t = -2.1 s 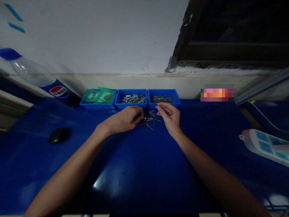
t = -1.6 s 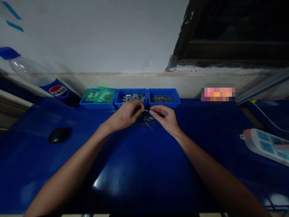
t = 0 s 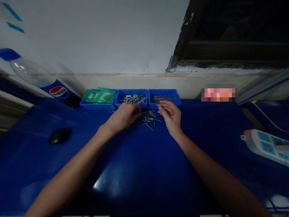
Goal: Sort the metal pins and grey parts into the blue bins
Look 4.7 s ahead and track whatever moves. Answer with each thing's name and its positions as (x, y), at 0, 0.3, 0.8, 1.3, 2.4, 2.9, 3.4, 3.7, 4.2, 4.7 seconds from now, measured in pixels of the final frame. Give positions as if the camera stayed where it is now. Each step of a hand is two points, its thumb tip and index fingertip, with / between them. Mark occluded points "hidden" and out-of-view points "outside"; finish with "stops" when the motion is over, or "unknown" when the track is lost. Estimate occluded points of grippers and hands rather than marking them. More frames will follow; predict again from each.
thin metal pin: (143, 113) (148, 111) (157, 107) hidden hidden hidden hidden hidden hidden hidden
left hand: (140, 115)/(140, 116) (145, 114)/(144, 112) (141, 119)/(143, 112) (126, 126)/(137, 115) (148, 116)/(147, 113) (146, 114)/(146, 113) unknown
right hand: (159, 107)/(160, 102) (151, 113)/(151, 110) (155, 109)/(156, 106) (158, 108)/(159, 101) (149, 116)/(149, 113) (151, 113)/(151, 111) (159, 107)/(161, 98) (159, 107)/(159, 101) (158, 108)/(158, 103) (153, 111)/(152, 107)

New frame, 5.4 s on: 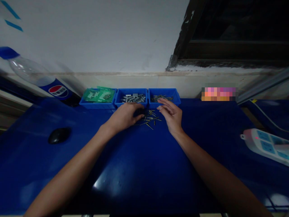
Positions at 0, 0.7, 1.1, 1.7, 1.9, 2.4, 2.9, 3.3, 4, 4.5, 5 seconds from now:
thin metal pin: hidden hidden hidden hidden hidden hidden hidden hidden (148, 112) (163, 104) hidden
left hand: (143, 115)/(146, 110) (137, 114)/(144, 113) (148, 111)/(149, 109) (147, 111)/(147, 108) (148, 113)/(148, 110) (138, 120)/(144, 118) (138, 117)/(144, 117) (136, 114)/(146, 111) (147, 112)/(147, 109) (137, 123)/(142, 119) (139, 117)/(146, 115)
right hand: (158, 107)/(158, 100) (158, 108)/(159, 101) (153, 111)/(152, 106) (149, 115)/(149, 113) (150, 115)/(150, 112) (158, 107)/(161, 96) (158, 108)/(159, 101) (158, 108)/(158, 102) (150, 114)/(151, 111) (162, 104)/(162, 100) (160, 105)/(160, 104)

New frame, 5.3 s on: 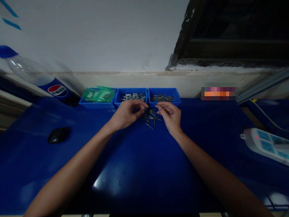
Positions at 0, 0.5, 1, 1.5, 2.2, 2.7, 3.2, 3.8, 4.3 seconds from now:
left hand: (145, 112)/(149, 109) (148, 111)/(148, 106) (150, 111)/(148, 105) (136, 123)/(141, 118) (147, 113)/(147, 113) (150, 112)/(147, 115) (143, 117)/(149, 115) (140, 114)/(144, 116) (146, 111)/(149, 107)
right hand: (158, 107)/(157, 105) (153, 111)/(152, 107) (150, 114)/(150, 111) (162, 104)/(163, 98) (156, 108)/(155, 105) (150, 114)/(150, 112) (161, 104)/(162, 97) (161, 105)/(160, 101) (159, 106)/(158, 104)

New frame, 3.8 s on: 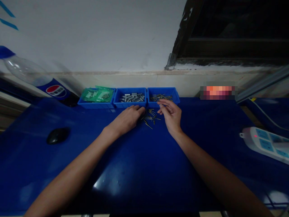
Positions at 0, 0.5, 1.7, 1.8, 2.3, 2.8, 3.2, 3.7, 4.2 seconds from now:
left hand: (140, 114)/(143, 116) (145, 111)/(148, 107) (144, 118)/(150, 119) (143, 117)/(149, 118) (141, 115)/(148, 114) (143, 111)/(150, 104) (145, 111)/(149, 106) (132, 112)/(138, 110) (127, 113)/(130, 113)
right hand: (160, 104)/(159, 101) (158, 106)/(157, 104) (157, 107)/(157, 98) (157, 107)/(157, 99) (157, 107)/(157, 100) (155, 107)/(154, 104) (149, 112)/(149, 109) (156, 107)/(157, 100) (158, 108)/(157, 100)

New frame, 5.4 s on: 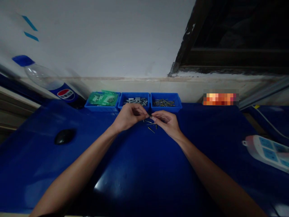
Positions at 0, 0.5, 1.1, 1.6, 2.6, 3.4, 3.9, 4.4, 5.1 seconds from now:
thin metal pin: hidden hidden hidden hidden hidden (148, 111) (150, 115) (160, 107) hidden
left hand: (150, 117)/(147, 115) (150, 118)/(149, 117) (131, 122)/(139, 119) (151, 117)/(150, 114) (142, 120)/(148, 122) (146, 114)/(154, 109) (153, 113)/(150, 111) (145, 121)/(148, 118) (145, 117)/(149, 118)
right hand: (151, 118)/(151, 115) (153, 117)/(153, 114) (159, 111)/(160, 104) (154, 115)/(153, 113) (159, 111)/(160, 105) (158, 112)/(158, 107) (151, 119)/(151, 115) (159, 110)/(160, 104) (159, 110)/(159, 106)

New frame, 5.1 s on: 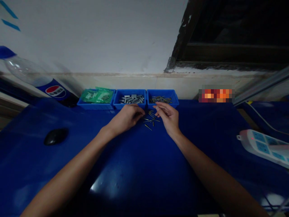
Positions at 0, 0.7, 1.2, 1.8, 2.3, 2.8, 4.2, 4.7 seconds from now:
thin metal pin: hidden hidden hidden hidden hidden hidden (149, 113) (159, 105)
left hand: (142, 115)/(146, 116) (147, 113)/(145, 113) (145, 114)/(149, 112) (143, 118)/(145, 120) (142, 116)/(143, 118) (143, 118)/(146, 119) (148, 115)/(150, 111) (141, 120)/(147, 121)
right hand: (156, 108)/(155, 103) (149, 114)/(149, 112) (156, 109)/(157, 102) (158, 109)/(158, 101) (158, 109)/(157, 102) (159, 109)/(157, 103) (150, 114)/(151, 113) (157, 107)/(159, 101)

